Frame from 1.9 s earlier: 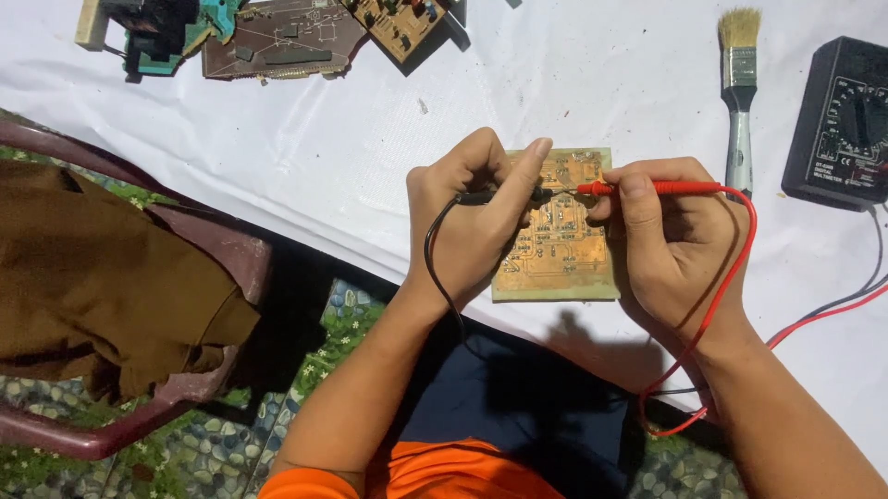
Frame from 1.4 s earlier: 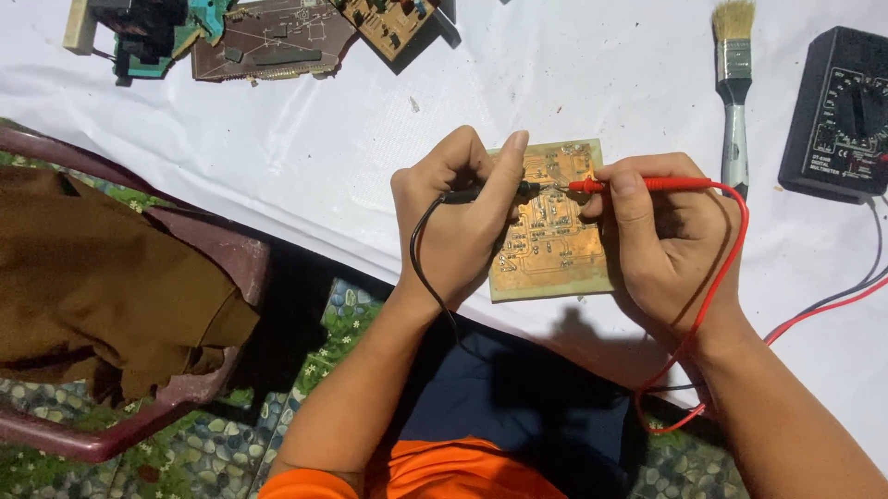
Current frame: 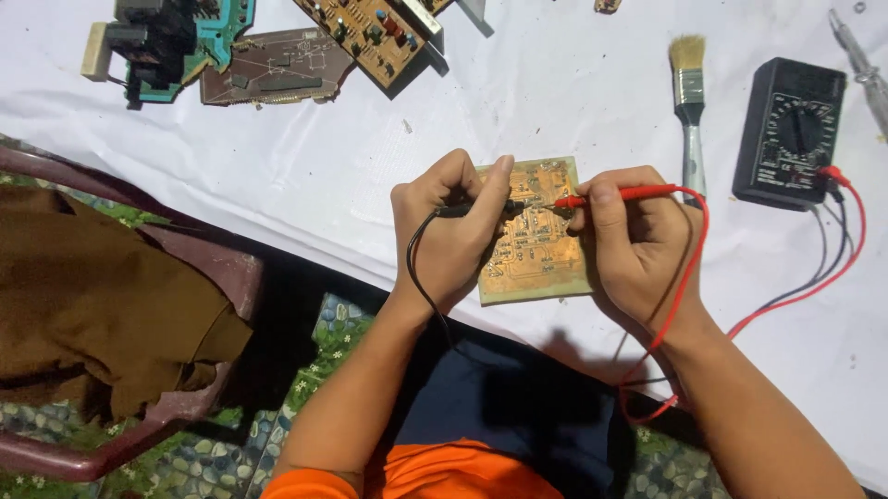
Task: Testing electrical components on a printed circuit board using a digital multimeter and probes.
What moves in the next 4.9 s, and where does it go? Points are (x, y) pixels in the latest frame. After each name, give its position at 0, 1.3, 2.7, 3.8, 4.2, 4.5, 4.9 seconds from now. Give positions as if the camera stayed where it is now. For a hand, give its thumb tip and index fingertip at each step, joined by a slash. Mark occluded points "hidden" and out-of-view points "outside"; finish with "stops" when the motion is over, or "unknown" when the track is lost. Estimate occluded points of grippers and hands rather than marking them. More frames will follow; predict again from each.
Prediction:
left hand: (505, 164)/(464, 219) (506, 165)/(481, 219) stops

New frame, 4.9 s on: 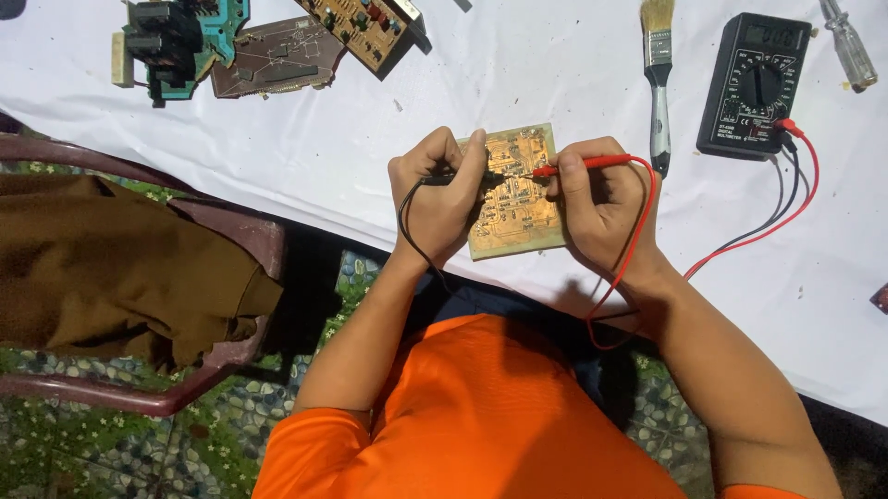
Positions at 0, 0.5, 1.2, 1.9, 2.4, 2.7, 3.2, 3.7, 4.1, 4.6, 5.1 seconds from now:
red multimeter probe: (583, 165) (581, 171) (574, 171) (574, 170) (574, 172) (573, 171) (574, 171) (577, 170) (578, 171) (564, 173) (562, 174)
left hand: (475, 135)/(463, 184) (463, 154)/(454, 190) (466, 142)/(459, 188) (463, 152)/(453, 190) (462, 153)/(452, 191) (464, 148)/(455, 189) (461, 152)/(454, 191) (482, 143)/(464, 192) (459, 145)/(457, 192) (459, 142)/(455, 189) (449, 146)/(446, 190)
right hand: (573, 149)/(555, 163) (569, 159)/(552, 171) (561, 156)/(547, 172) (562, 157)/(549, 172) (560, 157)/(549, 171) (561, 157)/(548, 173) (561, 157)/(549, 172) (562, 157)/(552, 171) (561, 159)/(546, 168) (538, 166)/(532, 170) (538, 166)/(530, 167)

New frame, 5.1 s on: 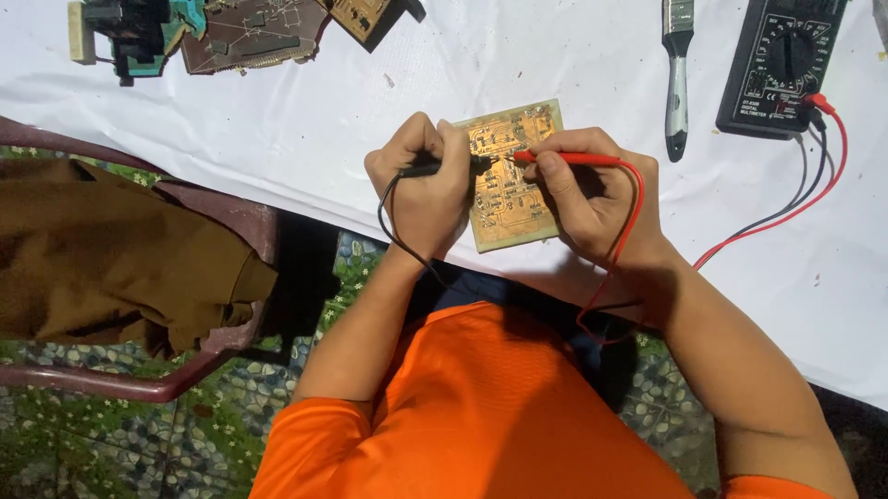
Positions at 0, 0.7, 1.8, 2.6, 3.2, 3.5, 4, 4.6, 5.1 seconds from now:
red multimeter probe: (568, 158) (558, 159) (560, 160) (591, 147) (630, 135) (624, 133) (625, 127) (652, 129) (581, 190)
black multimeter probe: (441, 168) (441, 170) (441, 169) (443, 171) (465, 173) (486, 174) (517, 167) (489, 170) (453, 196)
left hand: (444, 127)/(441, 176) (445, 132)/(439, 177) (445, 131)/(439, 176) (447, 132)/(443, 179) (496, 124)/(468, 180) (537, 139)/(494, 178) (555, 132)/(521, 171) (521, 123)/(481, 177) (475, 143)/(444, 202)
right hand: (542, 149)/(532, 150) (529, 158)/(519, 155) (534, 155)/(524, 152) (562, 139)/(551, 144) (618, 115)/(599, 133) (609, 113)/(594, 136) (612, 112)/(592, 135) (640, 108)/(624, 145) (565, 198)/(594, 213)

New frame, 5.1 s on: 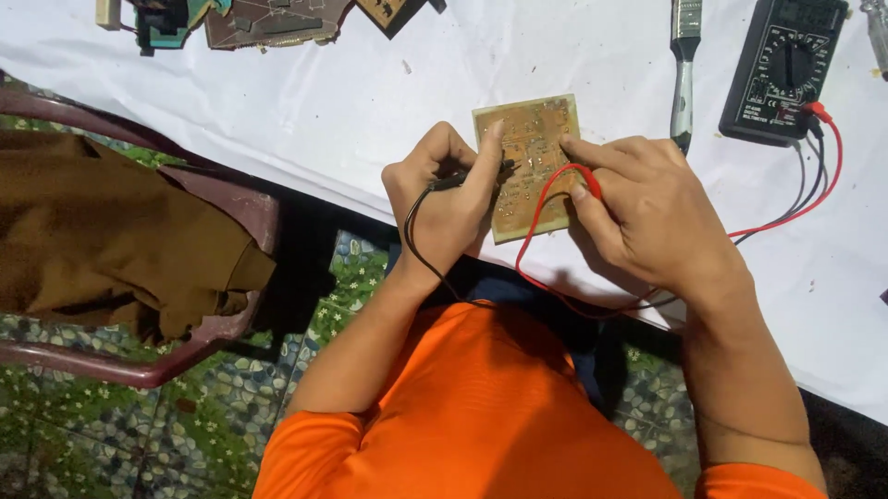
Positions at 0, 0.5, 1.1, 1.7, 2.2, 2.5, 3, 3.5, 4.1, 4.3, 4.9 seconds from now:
red multimeter probe: (591, 183) (632, 159) (650, 226) (596, 219) (587, 217) (587, 217) (587, 217) (599, 213) stops
black multimeter probe: (469, 177) (475, 193) (460, 199) (468, 205) (469, 204) (469, 204) (470, 204) (490, 203) stops
left hand: (495, 126)/(460, 183) (503, 142)/(466, 200) (483, 151)/(454, 204) (489, 160)/(472, 208) (492, 161)/(475, 209) (491, 160)/(475, 207) (490, 160)/(475, 206) (517, 160)/(496, 207) (507, 162)/(491, 209) stops
right hand: (575, 189)/(602, 207) (609, 166)/(596, 184) (644, 210)/(610, 213) (583, 196)/(563, 202) (572, 198)/(558, 203) (571, 198)/(557, 203) (570, 197)/(558, 200) (589, 192)/(570, 198) stops

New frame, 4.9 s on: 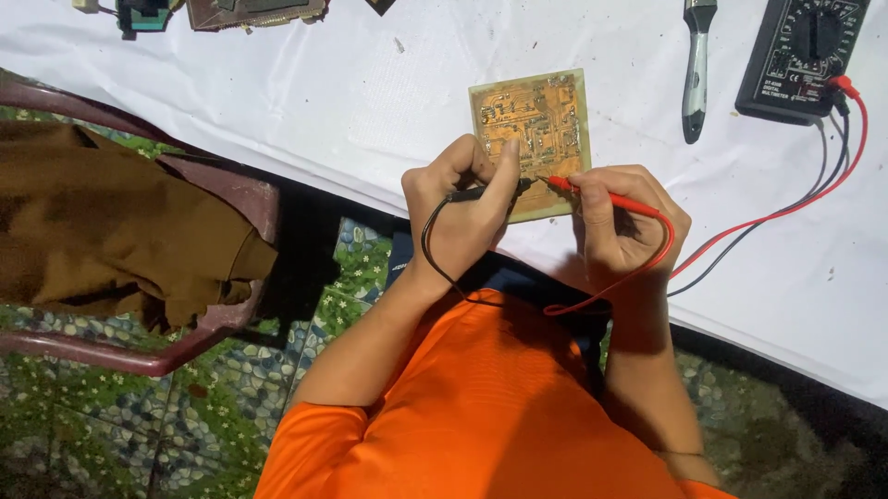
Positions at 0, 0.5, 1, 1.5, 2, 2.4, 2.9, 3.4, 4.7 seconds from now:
red multimeter probe: (605, 197) (603, 196) (614, 196) (619, 191) (643, 200) (635, 200) (631, 197) stops
black multimeter probe: (488, 191) (485, 191) (472, 183) (473, 182) (484, 184) (495, 195) stops
left hand: (508, 141)/(490, 198) (507, 144)/(487, 199) (492, 133)/(474, 187) (493, 133)/(479, 187) (505, 133)/(490, 188) (520, 145)/(499, 200) stops
right hand: (593, 173)/(575, 180) (591, 172)/(576, 177) (610, 171)/(588, 179) (617, 164)/(591, 173) (649, 173)/(609, 192) (644, 169)/(604, 195) (637, 170)/(600, 194) (630, 167)/(596, 190) (630, 165)/(597, 188)

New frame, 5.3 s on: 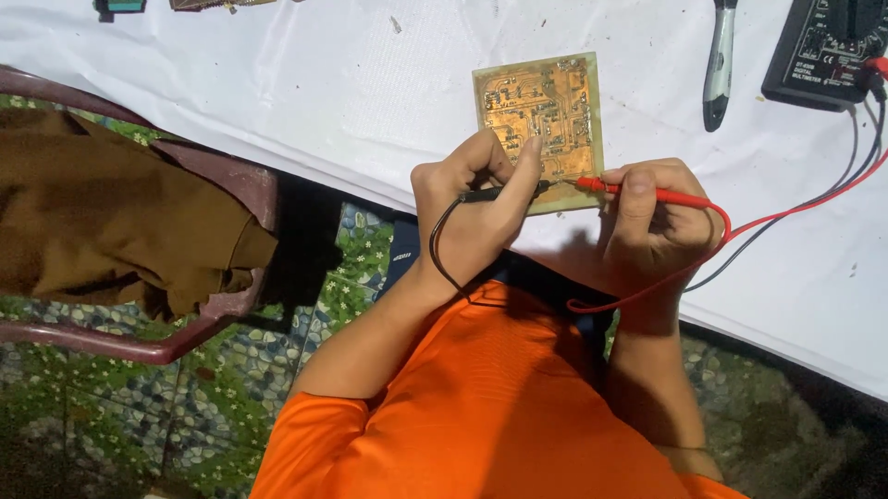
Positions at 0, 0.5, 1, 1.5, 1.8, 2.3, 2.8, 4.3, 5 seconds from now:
left hand: (533, 141)/(510, 200) (532, 139)/(511, 195) (534, 140)/(510, 199) (530, 143)/(488, 198) (530, 144)/(488, 199) (529, 143)/(488, 198) (528, 136)/(488, 194) (533, 130)/(492, 185) (533, 130)/(492, 185)

